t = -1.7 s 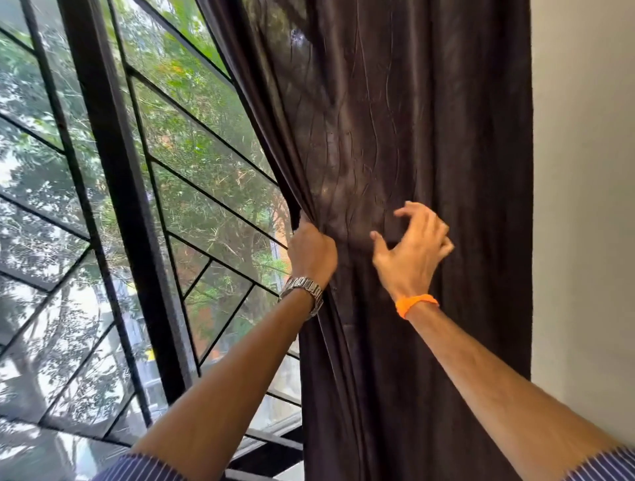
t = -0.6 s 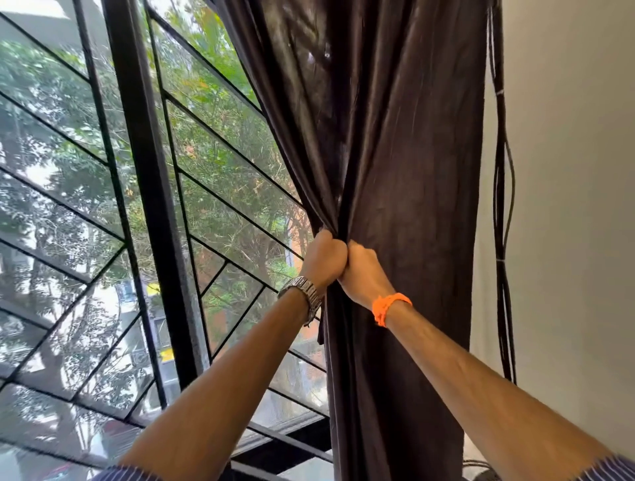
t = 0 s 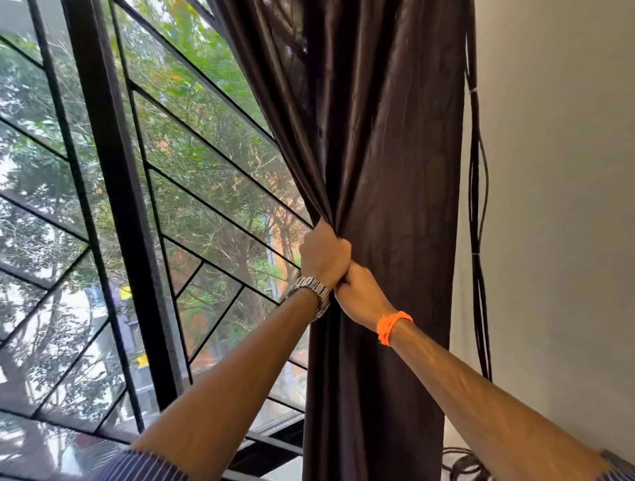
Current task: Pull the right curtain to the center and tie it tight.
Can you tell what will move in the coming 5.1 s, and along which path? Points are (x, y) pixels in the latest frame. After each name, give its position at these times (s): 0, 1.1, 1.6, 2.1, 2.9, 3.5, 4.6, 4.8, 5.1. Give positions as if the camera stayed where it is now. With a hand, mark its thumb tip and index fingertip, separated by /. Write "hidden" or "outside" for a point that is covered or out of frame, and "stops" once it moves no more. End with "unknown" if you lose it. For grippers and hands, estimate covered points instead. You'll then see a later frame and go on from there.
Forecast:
dark brown curtain: (369, 226) (376, 222) (348, 211) (346, 199) (339, 240) (332, 241) (323, 246) (326, 244) (328, 248)
brown fabric tie strap: (302, 318) (302, 318) (302, 318) (302, 318) (281, 293) (264, 308) (274, 290) (278, 289) (287, 287)
left hand: (335, 239)/(330, 234) (337, 240)/(330, 228) (352, 227)/(347, 232) (345, 204)/(345, 228) (306, 294)/(291, 294) (302, 284)/(295, 303) (288, 275)/(278, 294) (292, 271)/(289, 288) (305, 278)/(303, 283)
right hand: (339, 283)/(328, 277) (381, 237)/(405, 223) (347, 251)/(347, 240) (311, 291)/(324, 236) (336, 272)/(330, 267) (330, 279)/(325, 274) (319, 283)/(310, 289) (319, 283)/(307, 295) (312, 289)/(305, 296)

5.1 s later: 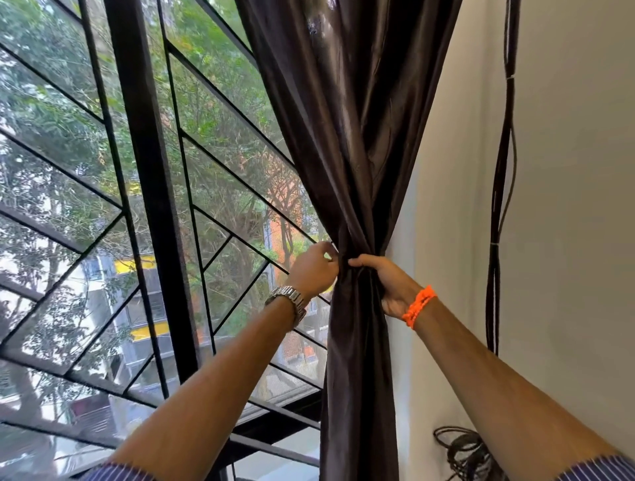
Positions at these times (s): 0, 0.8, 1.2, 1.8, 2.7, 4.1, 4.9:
dark brown curtain: (361, 228) (377, 229) (378, 219) (374, 225) (375, 225) (375, 225) (373, 177)
brown fabric tie strap: (342, 260) (379, 274) (379, 262) (377, 262) (376, 269) (373, 263) (371, 258)
left hand: (339, 256)/(336, 261) (369, 278)/(377, 270) (382, 275)/(380, 269) (373, 266)/(366, 259) (371, 277)/(369, 263) (347, 260)/(344, 252) (369, 110)/(306, 77)
right hand: (347, 267)/(338, 273) (383, 284)/(388, 253) (374, 253)/(378, 245) (380, 275)/(377, 255) (371, 259)/(378, 254) (403, 271)/(397, 270) (375, 144)/(418, 113)

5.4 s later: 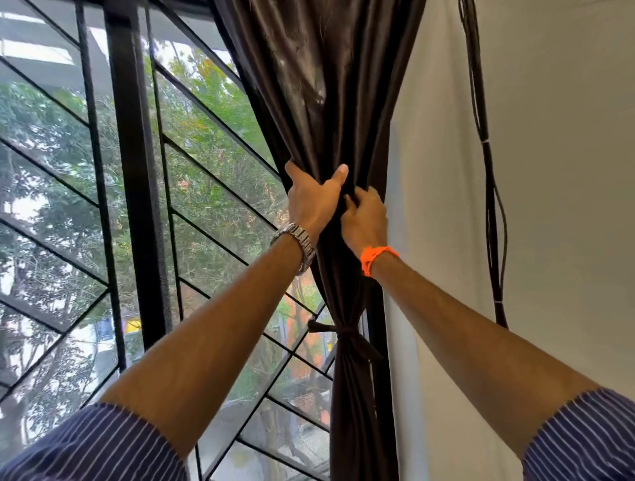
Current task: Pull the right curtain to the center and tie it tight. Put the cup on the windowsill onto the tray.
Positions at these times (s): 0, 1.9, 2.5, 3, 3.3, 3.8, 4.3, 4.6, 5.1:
dark brown curtain: (335, 238) outside outside outside outside outside outside stops
left hand: (345, 166)/(298, 162) outside outside outside outside outside outside (119, 398)/(124, 328) (278, 408)/(250, 360)
right hand: (350, 195)/(344, 194) outside outside outside unknown

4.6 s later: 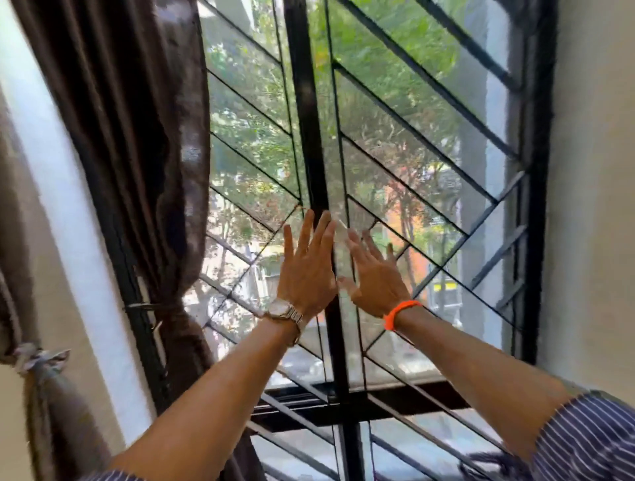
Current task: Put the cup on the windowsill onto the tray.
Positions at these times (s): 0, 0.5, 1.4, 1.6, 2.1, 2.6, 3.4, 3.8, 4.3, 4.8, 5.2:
small white cup: hidden outside outside outside outside outside outside outside outside (460, 424) (560, 470)
left hand: (336, 270)/(330, 225) (443, 303)/(415, 263) (411, 453)/(399, 421) outside/(394, 472) outside outside outside outside outside/(412, 477) (446, 423)/(445, 431) (539, 465)/(530, 469)
right hand: (341, 276)/(347, 235) (453, 294)/(466, 254) (423, 455)/(428, 414) outside/(422, 462) outside outside outside outside outside (468, 427)/(475, 432) outside

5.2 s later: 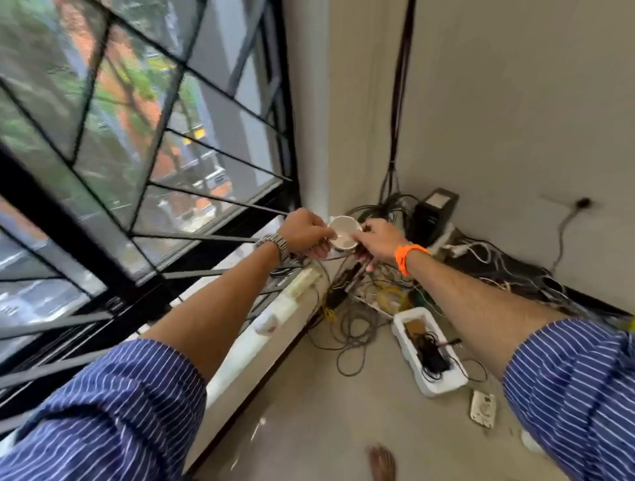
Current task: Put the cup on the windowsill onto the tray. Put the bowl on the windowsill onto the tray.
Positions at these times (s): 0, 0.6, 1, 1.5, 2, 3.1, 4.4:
small white cup: (344, 233) outside outside outside outside outside outside
left hand: (332, 238)/(327, 245) outside outside outside outside outside (262, 321)/(258, 317)
right hand: (354, 238)/(355, 247) outside outside outside outside outside (290, 302)/(295, 296)

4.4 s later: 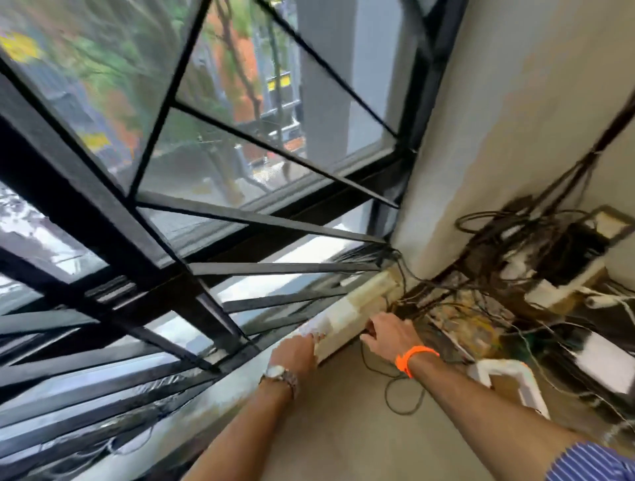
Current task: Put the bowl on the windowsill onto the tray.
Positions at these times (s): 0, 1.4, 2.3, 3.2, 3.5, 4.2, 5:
white bowl: (316, 328) (324, 331) (486, 325) hidden hidden outside outside
left hand: (316, 350)/(311, 338) (322, 353)/(309, 322) (468, 317)/(449, 309) unknown
right hand: (362, 334)/(369, 325) (327, 350)/(325, 314) (524, 331)/(529, 322) unknown

